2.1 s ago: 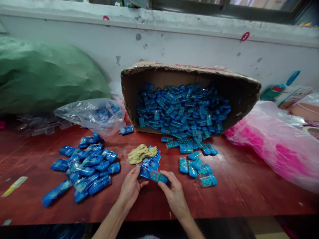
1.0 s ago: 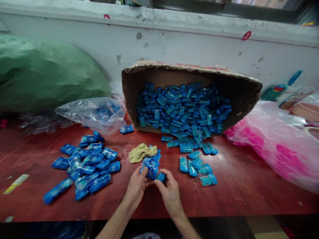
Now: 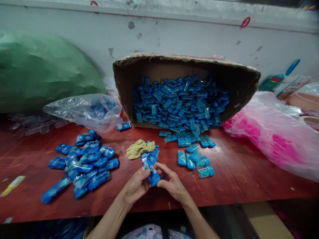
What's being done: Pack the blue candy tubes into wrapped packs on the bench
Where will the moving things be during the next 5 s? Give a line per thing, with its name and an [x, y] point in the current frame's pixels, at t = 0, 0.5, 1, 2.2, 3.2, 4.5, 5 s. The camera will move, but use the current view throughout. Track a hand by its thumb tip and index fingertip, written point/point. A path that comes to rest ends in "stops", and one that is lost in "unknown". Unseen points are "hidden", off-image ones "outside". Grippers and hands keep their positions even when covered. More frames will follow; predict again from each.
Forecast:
blue candy tube: [182, 158] [182, 158] [182, 158] [182, 158] [182, 158] [157, 171] [160, 170]
left hand: [151, 169]/[155, 167] [154, 172]/[156, 169] [110, 146]/[101, 140] [148, 167]/[144, 162] [150, 163]/[150, 165] [144, 161]/[145, 164] [142, 160]/[144, 165]
right hand: [156, 184]/[154, 164] [157, 177]/[155, 165] [146, 154]/[148, 141] [155, 168]/[150, 164] [160, 160]/[160, 165] [158, 178]/[155, 172] [161, 176]/[159, 168]

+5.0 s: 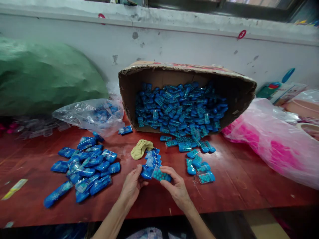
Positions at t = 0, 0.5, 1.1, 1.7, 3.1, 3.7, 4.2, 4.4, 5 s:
blue candy tube: [161, 175] [161, 178] [163, 180] [156, 183] [155, 180] [153, 179] [154, 179] [152, 178] [154, 185]
blue printed wrapper sleeve: [147, 172] [146, 173] [149, 176] [147, 176] [151, 177] [150, 177] [151, 177] [149, 176] [152, 182]
left hand: [144, 165]/[145, 170] [143, 166]/[145, 172] [146, 169]/[146, 175] [149, 172]/[149, 170] [157, 177]/[161, 175] [156, 176]/[160, 176] [157, 181]/[161, 180] [155, 178]/[160, 175] [156, 186]/[162, 183]
right hand: [162, 181]/[160, 173] [162, 182]/[158, 176] [162, 183]/[158, 176] [157, 188]/[154, 174] [160, 183]/[157, 171] [159, 181]/[157, 170] [156, 189]/[153, 173] [156, 187]/[156, 169] [155, 202]/[152, 173]

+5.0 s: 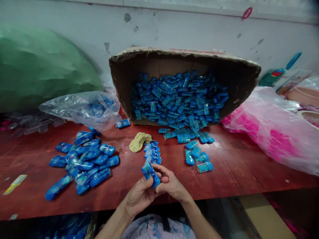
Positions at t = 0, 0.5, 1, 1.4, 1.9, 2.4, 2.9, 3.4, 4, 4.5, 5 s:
blue candy tube: [152, 176] [151, 171] [150, 173] [150, 174] [152, 179] [85, 154] hidden hidden hidden hidden hidden
blue printed wrapper sleeve: [150, 173] [149, 169] [148, 171] [148, 172] [150, 177] [85, 154] hidden hidden hidden hidden hidden
blue printed wrapper sleeve: hidden hidden hidden hidden hidden hidden hidden hidden [148, 163] [146, 168] [140, 167]
left hand: [154, 177]/[160, 174] [147, 166]/[158, 168] [150, 169]/[153, 169] [152, 173]/[154, 170] [156, 179]/[158, 177] [95, 152]/[81, 149] [136, 142]/[136, 139] [137, 145]/[136, 137] [149, 164]/[143, 157] [148, 164]/[145, 167] [142, 162]/[140, 166]
right hand: [153, 192]/[150, 165] [154, 177]/[155, 164] [152, 186]/[152, 167] [154, 186]/[151, 171] [154, 189]/[151, 172] [155, 159]/[152, 153] [142, 143]/[138, 143] [152, 165]/[147, 163] [151, 166]/[147, 159] [153, 160]/[152, 166] [157, 156]/[155, 157]

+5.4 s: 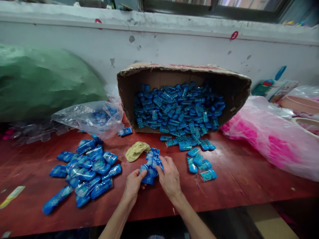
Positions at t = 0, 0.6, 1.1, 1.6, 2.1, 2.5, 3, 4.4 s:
blue candy tube: [192, 165] [192, 165] [192, 165] [192, 165] [192, 163] [174, 167] [165, 179] [157, 182]
blue printed wrapper sleeve: [147, 175] [137, 181] [148, 175] [154, 172] [150, 172] [148, 173] [149, 174] [153, 176]
left hand: [148, 170]/[146, 175] [139, 174]/[136, 179] [148, 171]/[147, 171] [158, 167]/[154, 172] [152, 169]/[151, 175] [147, 168]/[148, 176] [147, 168]/[148, 175] [154, 175]/[158, 171]
right hand: [158, 165]/[158, 157] [147, 172]/[145, 171] [148, 173]/[146, 176] [159, 169]/[158, 177] [187, 167]/[188, 163] [174, 170]/[171, 162] [165, 182]/[161, 174] [159, 192]/[160, 165]

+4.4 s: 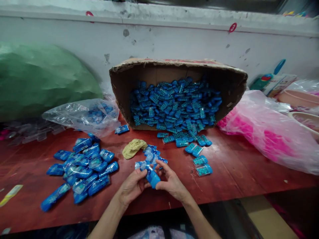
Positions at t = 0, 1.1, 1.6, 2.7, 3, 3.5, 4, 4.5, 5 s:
blue printed wrapper sleeve: hidden hidden [142, 167] [148, 172] [149, 172] [151, 172] [148, 167] [148, 172] [152, 177]
blue candy tube: [162, 135] [162, 135] [162, 135] [162, 135] [162, 135] [162, 135] [163, 142] [173, 152] [174, 154]
left hand: [150, 171]/[153, 167] [149, 175]/[153, 170] [121, 164]/[124, 161] [148, 165]/[148, 170] [149, 165]/[149, 170] [152, 166]/[151, 173] [146, 160]/[145, 168] [147, 166]/[147, 174] [151, 169]/[150, 177]
right hand: [155, 187]/[155, 162] [154, 185]/[154, 165] [148, 169]/[146, 160] [149, 168]/[152, 173] [150, 167]/[151, 173] [156, 167]/[156, 177] [163, 144]/[160, 139] [170, 154]/[168, 149] [157, 174]/[153, 165]

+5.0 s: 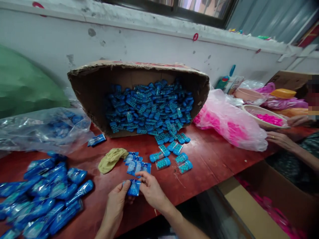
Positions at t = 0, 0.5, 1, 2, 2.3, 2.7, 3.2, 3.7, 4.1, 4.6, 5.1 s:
blue candy tube: [163, 163] [161, 164] [144, 186] [141, 186] [134, 192] [134, 190] [133, 192] [134, 193] [121, 190] hidden hidden
blue printed wrapper sleeve: [134, 188] [132, 191] [130, 187] [130, 184] [123, 185] [125, 185] [130, 188] [132, 190] [119, 189] hidden hidden
left hand: [132, 180]/[132, 188] [127, 183]/[127, 192] [125, 180]/[126, 189] [126, 179]/[129, 180] [129, 181]/[129, 182] [134, 183]/[134, 181] [133, 189]/[137, 183] [137, 190]/[140, 186] [118, 186]/[124, 182] [114, 165]/[105, 155] [109, 154]/[112, 154]
right hand: [139, 183]/[134, 175] [162, 169]/[160, 164] [144, 190]/[144, 182] [139, 191]/[140, 183] [137, 197]/[132, 186] [141, 190]/[137, 184] [136, 203]/[134, 177] [137, 199]/[133, 184] [137, 198]/[133, 181] [122, 163]/[117, 151] [114, 152]/[114, 158]

